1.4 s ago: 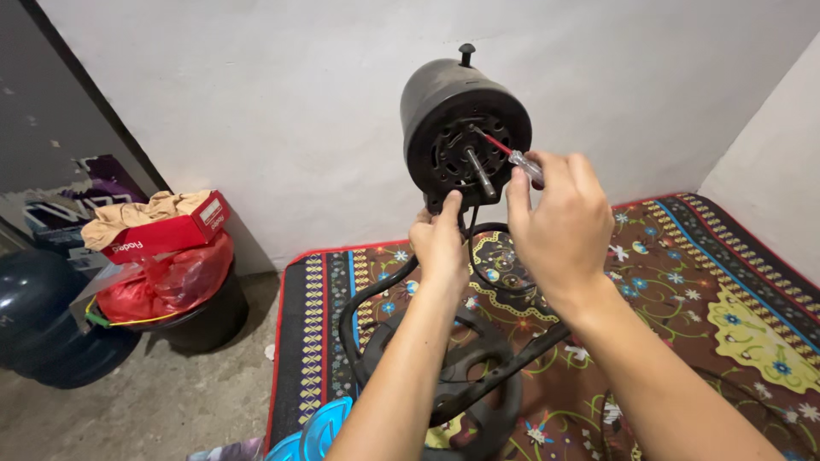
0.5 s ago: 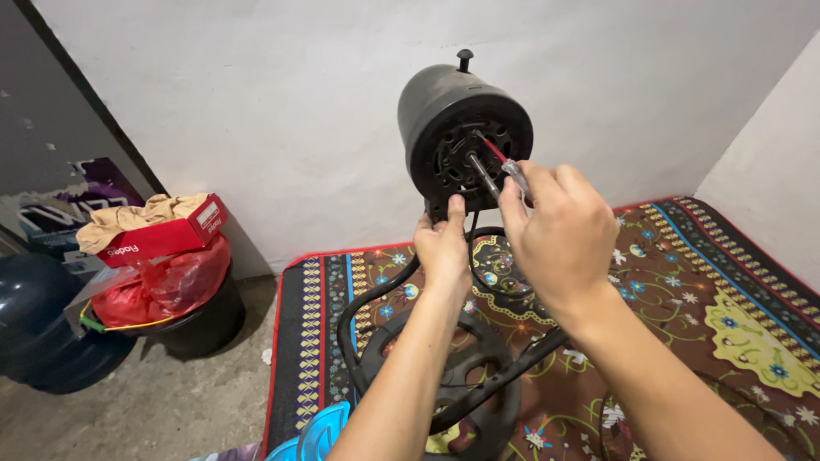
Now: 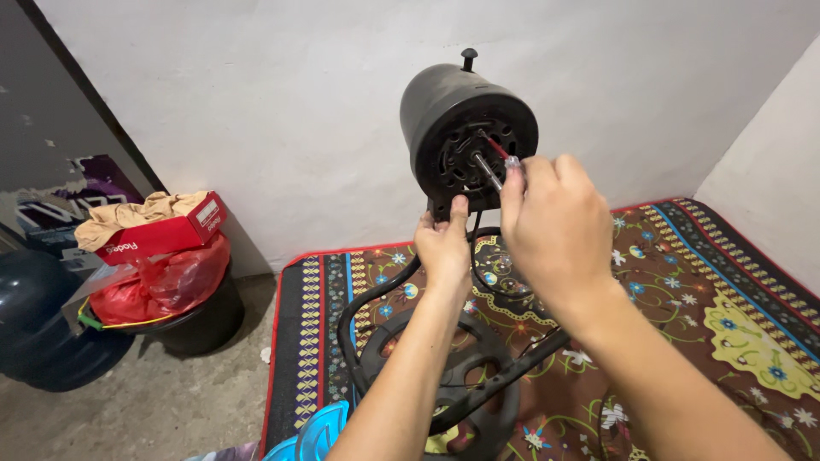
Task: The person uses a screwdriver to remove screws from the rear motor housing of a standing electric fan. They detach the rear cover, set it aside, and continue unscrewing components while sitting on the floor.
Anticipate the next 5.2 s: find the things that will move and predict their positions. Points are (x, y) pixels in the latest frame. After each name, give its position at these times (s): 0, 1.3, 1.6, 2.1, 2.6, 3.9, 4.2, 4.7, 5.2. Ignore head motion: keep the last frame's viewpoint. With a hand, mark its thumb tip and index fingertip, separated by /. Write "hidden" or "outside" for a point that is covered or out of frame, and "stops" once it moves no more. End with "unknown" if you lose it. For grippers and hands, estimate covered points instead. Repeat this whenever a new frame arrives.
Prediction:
red screwdriver with clear handle: (509, 159) (504, 145) (504, 148) (505, 148) (501, 149) (505, 150) (507, 143) (564, 161) (512, 214)
left hand: (461, 197)/(455, 202) (459, 196)/(452, 200) (460, 198)/(455, 202) (435, 202)/(457, 204) (438, 220)/(470, 209) (438, 221)/(475, 210) (442, 224)/(478, 210) (450, 221)/(475, 216) (467, 209)/(464, 211)
right hand: (512, 171)/(522, 176) (512, 162)/(515, 143) (510, 151)/(526, 155) (511, 149)/(532, 155) (505, 157)/(512, 144) (513, 157)/(514, 135) (524, 170)/(519, 152) (574, 171)/(584, 160) (522, 216)/(529, 213)

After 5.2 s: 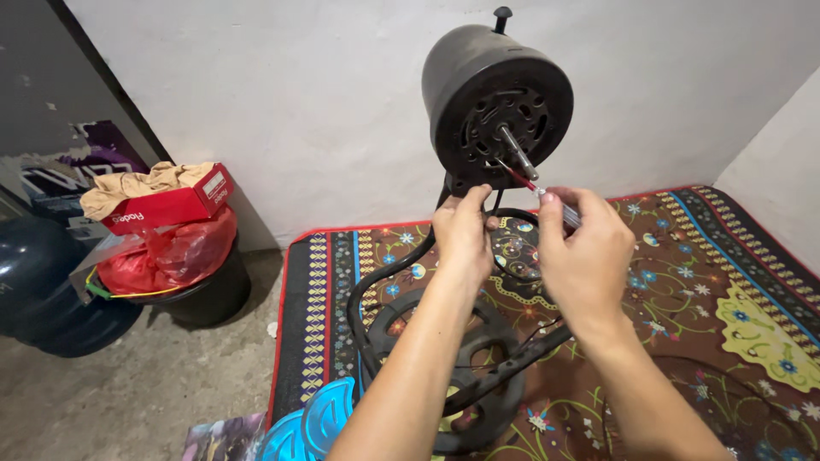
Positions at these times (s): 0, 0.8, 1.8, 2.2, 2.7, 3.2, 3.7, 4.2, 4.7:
red screwdriver with clear handle: (539, 192) (534, 195) (517, 185) (511, 184) (525, 182) (521, 192) (515, 191) (506, 187) (510, 193)
left hand: (485, 187)/(481, 189) (488, 178)/(490, 179) (487, 180)/(486, 183) (492, 181)/(489, 185) (489, 183)/(484, 213) (489, 183)/(484, 208) (488, 184)/(488, 194) (448, 200)/(465, 217) (446, 202)/(474, 213)
right hand: (550, 195)/(557, 191) (545, 196)/(551, 199) (530, 192)/(519, 218) (511, 194)/(529, 214) (534, 183)/(536, 211) (528, 189)/(509, 210) (511, 199)/(528, 194) (509, 195)/(524, 202) (514, 198)/(532, 211)

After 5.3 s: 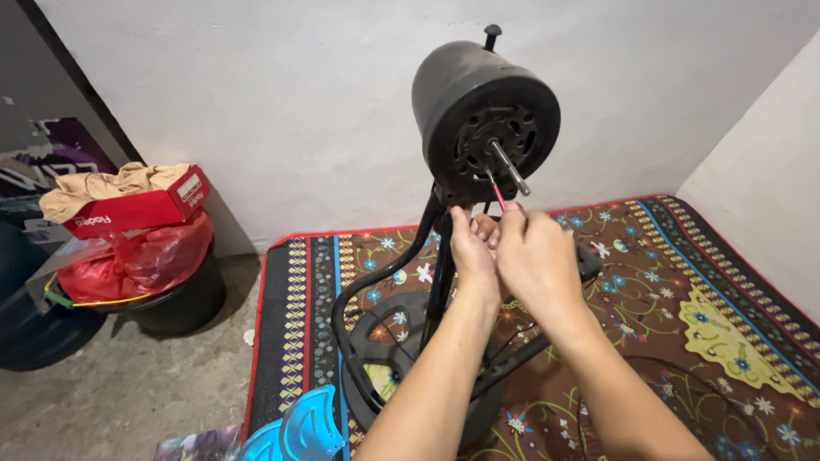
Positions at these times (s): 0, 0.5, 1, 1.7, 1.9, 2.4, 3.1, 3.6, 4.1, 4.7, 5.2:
red screwdriver with clear handle: (502, 204) (514, 209) (520, 202) (510, 202) (517, 202) (512, 205) (520, 203) (520, 205) (522, 206) (510, 209) (504, 201)
left hand: (449, 201)/(479, 228) (442, 206)/(475, 202) (448, 206)/(480, 191) (455, 205)/(479, 232) (455, 208)/(479, 233) (456, 201)/(481, 231) (454, 199)/(478, 208) (448, 206)/(469, 205) stops
right hand: (513, 205)/(512, 229) (508, 212)/(519, 197) (518, 213)/(530, 200) (525, 212)/(544, 201) (519, 212)/(541, 183) (510, 216)/(541, 195) (512, 211)/(563, 186) (526, 224)/(550, 197) (524, 222)/(546, 198) (512, 222)/(533, 211) (513, 226)/(514, 207)

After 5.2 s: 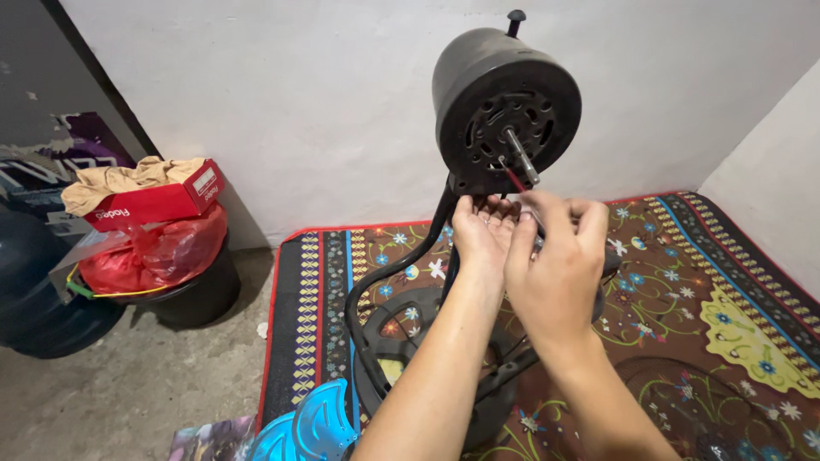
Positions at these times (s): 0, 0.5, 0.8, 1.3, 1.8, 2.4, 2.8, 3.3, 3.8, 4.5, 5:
red screwdriver with clear handle: (523, 191) (541, 203) (546, 202) (535, 203) (522, 201) (526, 202) (537, 208) (531, 216) (536, 212) (530, 209) (508, 195)
left hand: (467, 189)/(487, 198) (451, 194)/(474, 192) (468, 192)/(481, 199) (466, 196)/(480, 197) (467, 197)/(479, 196) (467, 197)/(485, 196) (479, 201)/(495, 200) (473, 200)/(491, 201) (472, 199)/(489, 199) (470, 199)/(489, 195) (439, 185)/(460, 185)
right hand: (531, 216)/(533, 197) (546, 215)/(561, 202) (546, 213)/(564, 205) (536, 213)/(552, 206) (523, 218)/(529, 206) (519, 208)/(540, 202) (541, 216)/(551, 208) (534, 224)/(550, 213) (536, 220)/(548, 213) (538, 213)/(539, 215) (507, 202)/(523, 200)

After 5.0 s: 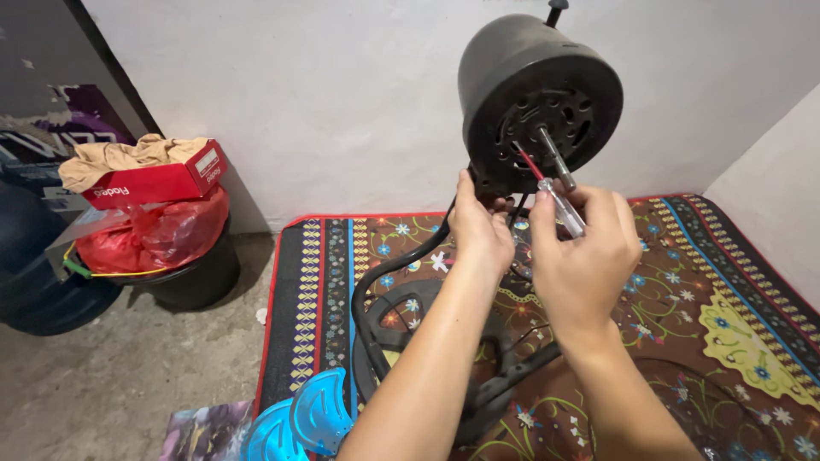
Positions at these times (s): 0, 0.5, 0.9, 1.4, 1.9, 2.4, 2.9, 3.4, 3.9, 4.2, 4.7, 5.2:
red screwdriver with clear handle: (546, 187) (563, 184) (556, 184) (562, 181) (558, 172) (583, 202) (584, 205) (577, 213) (565, 233) (565, 237) (582, 262) (591, 244)
black standing fan without blades: (539, 111) (538, 112) (535, 111) (537, 111) (535, 106) (535, 115) (553, 114) (544, 118) (560, 130) stops
left hand: (461, 174)/(482, 175) (468, 178)/(495, 182) (467, 178)/(495, 181) (468, 177)/(496, 178) (466, 179)/(492, 175) (469, 184)/(497, 174) (479, 185)/(510, 172) (476, 189)/(499, 173) (476, 206)/(523, 217) (480, 210)/(513, 200) (482, 210)/(518, 224) (480, 205)/(510, 190)
right hand: (544, 195)/(562, 193) (561, 193)/(577, 191) (556, 190)/(571, 188) (560, 188)/(577, 184) (552, 182)/(565, 172) (580, 208)/(591, 198) (586, 222)/(594, 245) (569, 226)/(595, 236) (575, 235)/(536, 250) (561, 242)/(551, 269) (587, 260)/(552, 278) (608, 252)/(564, 272)

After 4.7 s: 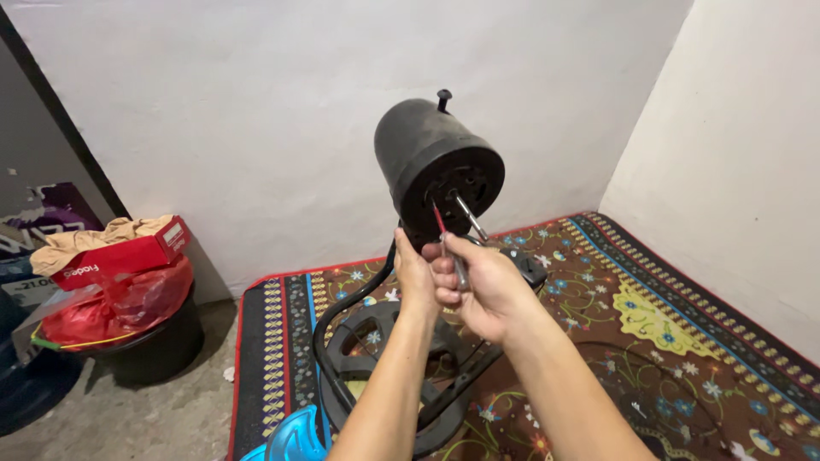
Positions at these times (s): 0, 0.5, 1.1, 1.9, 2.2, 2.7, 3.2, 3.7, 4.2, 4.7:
red screwdriver with clear handle: (446, 238) (450, 226) (415, 167) hidden hidden (405, 154) (394, 159) (394, 159) hidden hidden
black standing fan without blades: (439, 174) (437, 171) (412, 145) (402, 138) stops
left hand: (396, 231)/(426, 238) (394, 228)/(414, 214) (378, 191)/(398, 188) (371, 186)/(387, 186) (372, 186)/(387, 185) (379, 192)/(395, 191) (373, 189)/(397, 187) stops
right hand: (449, 236)/(432, 253) (459, 228)/(442, 250) (418, 174)/(436, 185) (406, 162)/(394, 147) (404, 167)/(402, 145) (411, 158)/(415, 150) (401, 172)/(401, 163) (397, 164)/(401, 155) (394, 166)/(390, 152) (404, 154)/(393, 142)

